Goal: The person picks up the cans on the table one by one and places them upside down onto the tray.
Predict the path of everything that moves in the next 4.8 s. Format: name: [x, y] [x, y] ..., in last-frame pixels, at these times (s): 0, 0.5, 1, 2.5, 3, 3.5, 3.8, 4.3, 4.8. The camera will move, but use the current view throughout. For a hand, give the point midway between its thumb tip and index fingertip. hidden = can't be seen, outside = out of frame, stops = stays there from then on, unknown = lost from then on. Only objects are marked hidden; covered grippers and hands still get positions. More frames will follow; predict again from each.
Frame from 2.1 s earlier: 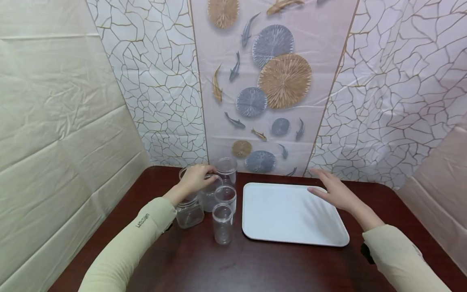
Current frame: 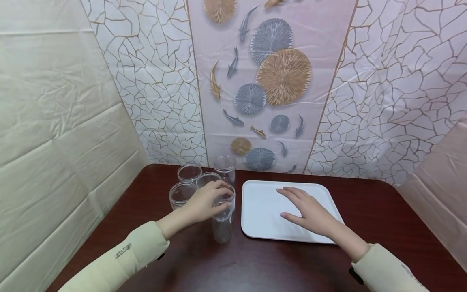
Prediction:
slim clear plastic jar: [222, 224] [222, 224] [222, 224] [221, 227] [222, 229] [228, 229] [230, 226] [231, 220] [234, 204]
left hand: [237, 200] [238, 210] [235, 215] [234, 218] [231, 221] [232, 220] [232, 218] [232, 211] [228, 195]
right hand: [283, 201] [280, 205] [277, 207] [276, 208] [276, 209] [279, 203] [283, 198] [282, 196] [286, 192]

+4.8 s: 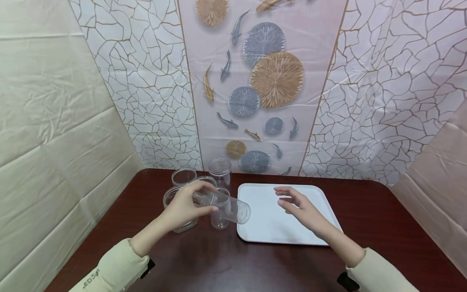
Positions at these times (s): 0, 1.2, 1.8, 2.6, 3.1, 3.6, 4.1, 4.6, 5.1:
slim clear plastic jar: [228, 208] [237, 194] [246, 193] [253, 194] [254, 196] [258, 198] [263, 197] [269, 193] [278, 187]
left hand: [222, 199] [223, 188] [231, 187] [238, 188] [238, 191] [238, 196] [233, 201] [226, 203] [218, 206]
right hand: [281, 194] [274, 188] [273, 190] [276, 188] [278, 189] [281, 191] [285, 189] [290, 184] [299, 180]

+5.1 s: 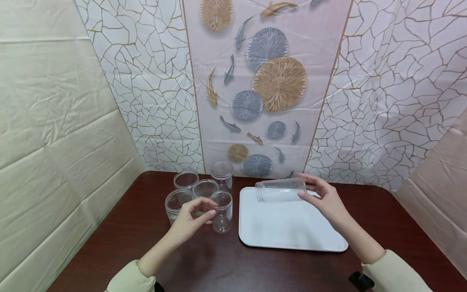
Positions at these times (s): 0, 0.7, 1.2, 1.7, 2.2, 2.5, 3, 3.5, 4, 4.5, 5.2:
slim clear plastic jar: [281, 191] [301, 181] [309, 179] [315, 176] [321, 181] [319, 179] [318, 181] [317, 187] stops
left hand: [221, 209] [212, 209] [210, 211] [206, 210] [205, 210] [206, 211] [206, 212] [205, 214] [206, 215] stops
right hand: [302, 184] [322, 176] [329, 173] [331, 168] [329, 168] [327, 167] [322, 170] [321, 175] [321, 179] stops

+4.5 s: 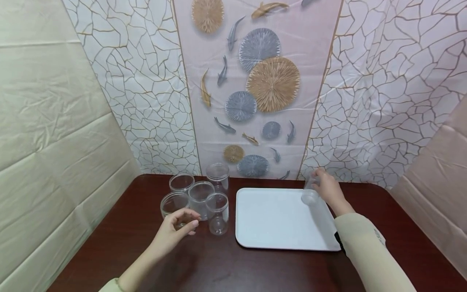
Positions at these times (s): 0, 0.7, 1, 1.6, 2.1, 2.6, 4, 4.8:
left hand: [204, 218] [204, 217] [204, 217] [204, 216] [206, 215] [207, 213] [218, 197] [228, 200]
right hand: [317, 179] [315, 178] [315, 175] [312, 176] [309, 180] [298, 187] [287, 195] [283, 197]

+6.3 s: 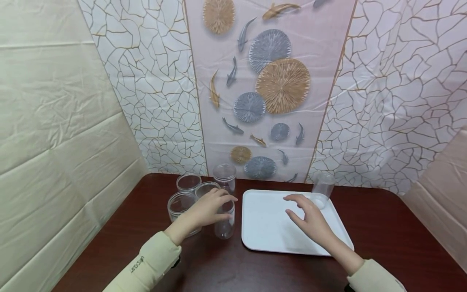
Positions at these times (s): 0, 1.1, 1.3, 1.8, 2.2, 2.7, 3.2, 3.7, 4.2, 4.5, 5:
medium clear plastic jar: [224, 217] [229, 212] [230, 208] [235, 201] [242, 200] [249, 205] [257, 212] [258, 214] stops
left hand: [239, 207] [232, 204] [232, 202] [230, 196] [230, 193] [235, 201] [241, 207] [243, 208] stops
right hand: [290, 203] [288, 205] [287, 205] [284, 203] [285, 197] [280, 199] [277, 203] [275, 208] [275, 210] [276, 210] [279, 208]

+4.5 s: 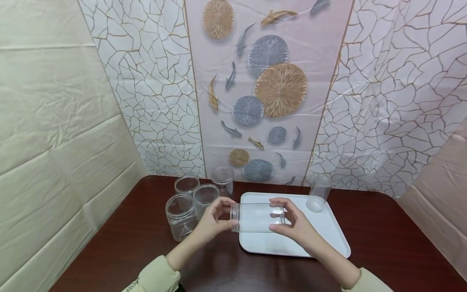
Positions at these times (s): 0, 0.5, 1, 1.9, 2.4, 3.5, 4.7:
medium clear plastic jar: [258, 217] [259, 217] [264, 213] [280, 220] [287, 218] [308, 216] [325, 221]
left hand: [241, 211] [239, 213] [234, 215] [232, 212] [233, 213] [228, 215] [226, 217]
right hand: [274, 211] [276, 210] [282, 206] [290, 205] [294, 204] [311, 201] [323, 205]

